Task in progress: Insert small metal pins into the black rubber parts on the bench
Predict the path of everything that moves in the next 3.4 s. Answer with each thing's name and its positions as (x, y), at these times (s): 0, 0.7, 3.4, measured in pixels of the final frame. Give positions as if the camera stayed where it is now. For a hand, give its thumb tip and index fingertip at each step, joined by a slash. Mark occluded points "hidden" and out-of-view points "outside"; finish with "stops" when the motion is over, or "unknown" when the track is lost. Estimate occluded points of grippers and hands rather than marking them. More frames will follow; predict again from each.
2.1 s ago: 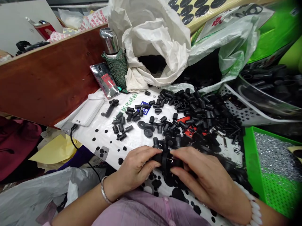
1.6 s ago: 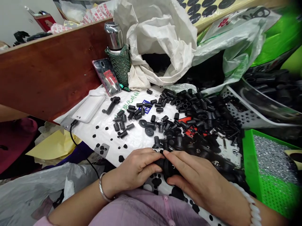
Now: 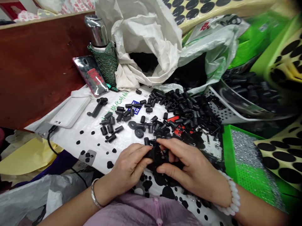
left hand: (148, 158)/(154, 148) (150, 144)/(152, 131) (138, 112)/(135, 111)
right hand: (163, 163)/(159, 143) (214, 138)/(216, 135) unknown

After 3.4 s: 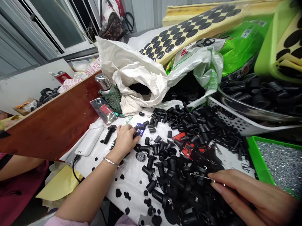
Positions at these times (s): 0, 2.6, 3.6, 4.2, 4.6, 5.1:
thin metal pin: hidden (211, 176) (144, 201) hidden hidden hidden
round black rubber disc: hidden (131, 163) hidden (146, 196) (147, 199) (148, 201)
left hand: (140, 135)/(138, 134) (129, 161)/(134, 158) (140, 195)/(147, 178) (150, 212)/(153, 177) (144, 200)/(153, 175) (142, 199)/(148, 170)

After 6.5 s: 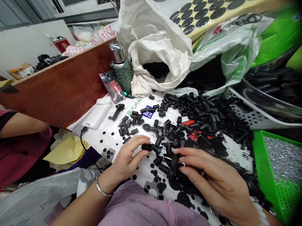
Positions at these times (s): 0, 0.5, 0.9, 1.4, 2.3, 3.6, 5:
thin metal pin: (172, 159) hidden hidden hidden hidden hidden (160, 159)
round black rubber disc: (174, 165) (168, 172) (166, 168) (163, 172) (159, 166) (157, 165) (155, 157)
short black rubber tube: (147, 148) (160, 168) (159, 165) (158, 169) (154, 165) (152, 163) (150, 157)
left hand: (146, 151)/(150, 143) (157, 168)/(164, 162) (156, 154)/(163, 143) (157, 153)/(168, 153) (149, 152)/(159, 143) (146, 152)/(155, 140) (146, 145)/(154, 134)
right hand: (186, 167)/(180, 163) (180, 178)/(171, 174) (171, 176)/(164, 158) (175, 182)/(161, 165) (166, 178)/(156, 158) (161, 173)/(155, 152) (159, 161)/(160, 152)

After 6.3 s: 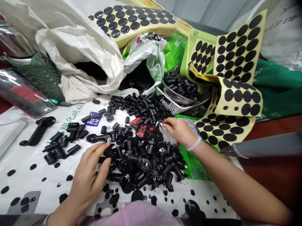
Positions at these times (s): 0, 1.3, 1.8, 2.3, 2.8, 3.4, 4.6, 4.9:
thin metal pin: (161, 124) (107, 179) (126, 171) (138, 157) (106, 168) (99, 176) (110, 179) (110, 177)
round black rubber disc: hidden hidden hidden hidden (90, 167) (93, 173) (104, 183) (103, 184)
left hand: (107, 158)/(109, 144) (100, 175)/(104, 178) (101, 165)/(105, 163) (87, 140)/(84, 133) (81, 166)/(99, 155) (86, 180)/(100, 160) (103, 198)/(105, 174) (104, 197)/(106, 173)
right hand: (161, 125)/(162, 124) (117, 177)/(111, 169) (127, 174)/(123, 174) (140, 157)/(135, 156) (118, 171)/(109, 168) (111, 182)/(100, 182) (109, 180)/(114, 186) (113, 178)/(112, 182)

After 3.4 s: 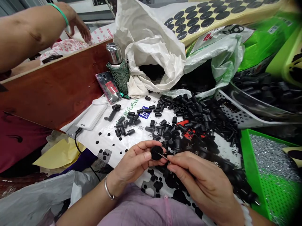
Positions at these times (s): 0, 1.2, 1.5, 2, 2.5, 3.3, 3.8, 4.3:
thin metal pin: (164, 157) (166, 164) (167, 163) hidden hidden (176, 158) (169, 163) (163, 162)
round black rubber disc: (157, 153) (161, 165) (161, 165) (159, 170) (158, 168) (172, 160) (164, 164) (162, 165)
short black rubber tube: (135, 149) (135, 149) (135, 149) (135, 149) (135, 149) (135, 149) (140, 153) (149, 159)
left hand: (153, 155)/(161, 145) (160, 177)/(164, 158) (160, 176)/(165, 157) (153, 167)/(163, 164) (152, 164)/(163, 164) (135, 154)/(130, 146) (141, 157)/(142, 150) (149, 160)/(151, 155)
right hand: (173, 167)/(166, 162) (166, 165)/(169, 172) (169, 164)/(169, 168) (160, 178)/(160, 162) (161, 177)/(158, 161) (178, 163)/(177, 159) (170, 166)/(169, 162) (172, 170)/(170, 165)

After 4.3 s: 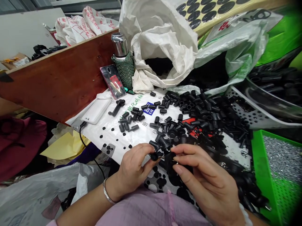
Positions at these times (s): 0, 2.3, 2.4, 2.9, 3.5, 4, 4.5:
round black rubber disc: (168, 163) hidden hidden (198, 154) (182, 152) (192, 163) (186, 166)
short black rubber tube: (154, 156) hidden hidden (190, 152) (175, 148) (185, 160) (179, 163)

